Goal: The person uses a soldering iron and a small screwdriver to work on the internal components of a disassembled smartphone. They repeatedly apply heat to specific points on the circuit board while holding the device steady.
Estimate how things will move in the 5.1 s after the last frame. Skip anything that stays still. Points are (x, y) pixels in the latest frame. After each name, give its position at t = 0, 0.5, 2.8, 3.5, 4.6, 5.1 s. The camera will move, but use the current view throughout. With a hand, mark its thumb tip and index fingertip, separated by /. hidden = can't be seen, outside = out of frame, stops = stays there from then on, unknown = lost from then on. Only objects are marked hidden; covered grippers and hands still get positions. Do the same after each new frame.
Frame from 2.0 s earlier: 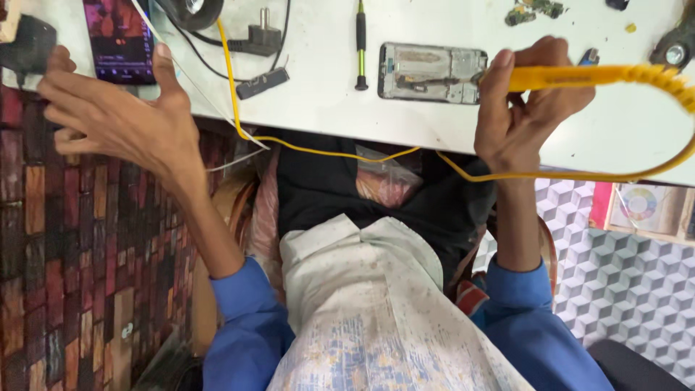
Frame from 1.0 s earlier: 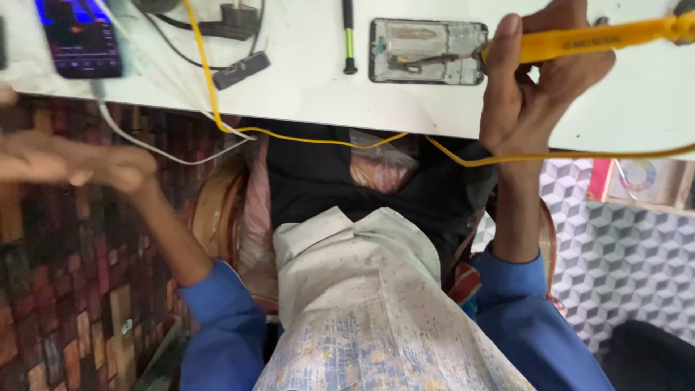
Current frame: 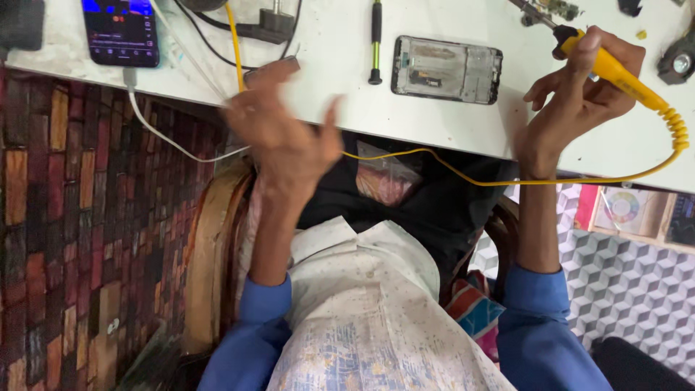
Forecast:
yellow soldering iron: (592, 54) (576, 70) (587, 88) (558, 27) (556, 35) (592, 24)
black and green screwdriver: (377, 29) (377, 29) (377, 29) (377, 29) (327, 41) (402, 17)
right hand: (594, 39)/(589, 39) (570, 54)/(568, 57) (594, 72)/(583, 77) outside/(547, 16) outside/(544, 21) (581, 6)/outside

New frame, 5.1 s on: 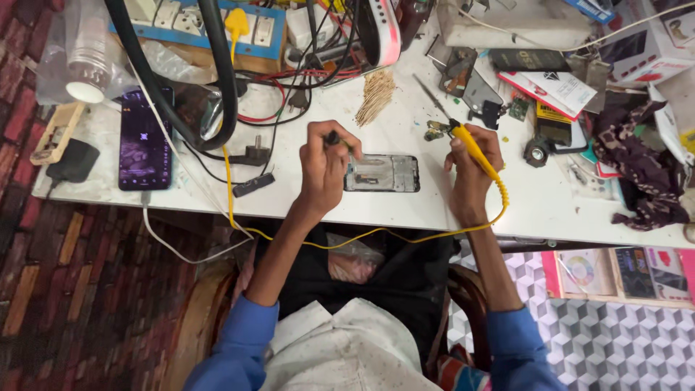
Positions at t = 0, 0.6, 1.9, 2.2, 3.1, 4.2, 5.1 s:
yellow soldering iron: (465, 138) (483, 144) (491, 170) (493, 172) (496, 178) stops
black and green screwdriver: (341, 144) (360, 163) (347, 178) (352, 173) (356, 171) (345, 148) (344, 153)
left hand: (337, 139)/(340, 133) (364, 160)/(362, 153) (347, 172)/(348, 169) (353, 169)/(356, 166) (359, 171)/(362, 162) (345, 140)/(347, 126) (348, 148)/(353, 129)
right hand: (454, 129)/(460, 125) (482, 132)/(481, 126) (505, 174)/(491, 156) (512, 179)/(493, 158) (520, 181)/(498, 162) (489, 188)/(490, 171) (499, 189)/(493, 175)

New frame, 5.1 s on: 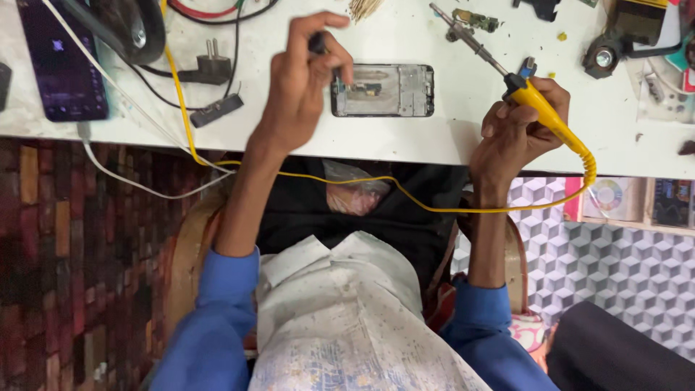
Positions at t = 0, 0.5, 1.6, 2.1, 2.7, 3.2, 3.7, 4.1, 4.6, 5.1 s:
yellow soldering iron: (532, 100) (545, 117) (504, 113) (509, 114) (517, 106) (504, 108) (500, 118) (490, 59) (519, 31) (489, 26)
black and green screwdriver: (329, 61) (351, 39) (363, 51) (361, 52) (357, 51) (359, 52) (361, 51) (357, 44) (352, 45) (357, 50)
left hand: (331, 53)/(340, 23) (359, 21)/outside (356, 60)/(366, 9) (359, 50)/(371, 21) (358, 44)/(367, 10) (364, 53)/(381, 5) (365, 50)/(378, 2) (359, 43)/(372, 4) (359, 36)/outside (360, 51)/(375, 4)
right hand: (538, 110)/(533, 88) (572, 106)/(540, 106) (521, 91)/(507, 104) (525, 92)/(508, 102) (531, 86)/(512, 98) (518, 82)/(500, 99) (506, 92)/(497, 107) (470, 41)/(479, 61) (516, 8)/(513, 19) (474, 0)/(483, 14)

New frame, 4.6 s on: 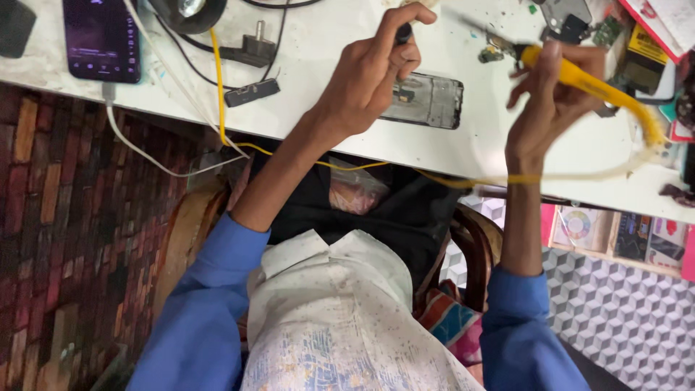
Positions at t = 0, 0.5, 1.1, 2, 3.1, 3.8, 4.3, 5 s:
yellow soldering iron: (552, 65) (518, 55) (512, 67) (519, 62) (522, 64) (537, 66) (493, 88) (507, 80)
black and green screwdriver: (401, 52) (403, 58) (402, 64) (343, 32) (343, 48) (343, 48) (343, 48) (347, 73)
left hand: (406, 45)/(430, 12) (403, 59)/(428, 18) (395, 70)/(426, 36) (347, 79)/(375, 72) (275, 154)/(198, 113) (285, 120)/(297, 99) (312, 86)/(330, 83) (353, 70)/(356, 57)
right hand: (554, 44)/(546, 53) (509, 30)/(515, 44) (504, 45)/(508, 61) (522, 42)/(522, 55) (528, 45)/(523, 61) (545, 52)/(541, 58) (485, 77)/(493, 79) (503, 65)/(508, 67)

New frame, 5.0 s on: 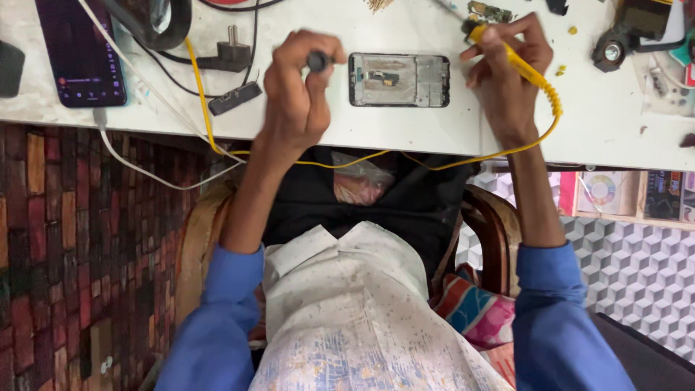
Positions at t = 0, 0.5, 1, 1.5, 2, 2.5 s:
yellow soldering iron: (496, 46) (538, 80) (541, 107) (540, 110) (531, 115) (519, 120)
black and green screwdriver: (323, 62) (382, 51) (385, 53) (382, 61) stops
left hand: (329, 58)/(329, 44) (377, 37)/(387, 20) (375, 50)/(386, 23) (372, 60)/(379, 49) (375, 57)/(374, 49) (376, 50)/(379, 38)
right hand: (489, 31)/(496, 32) (540, 89)/(544, 69) (579, 102)/(540, 103) (575, 111)/(533, 104) (571, 109)/(534, 108) (559, 104)/(525, 119)

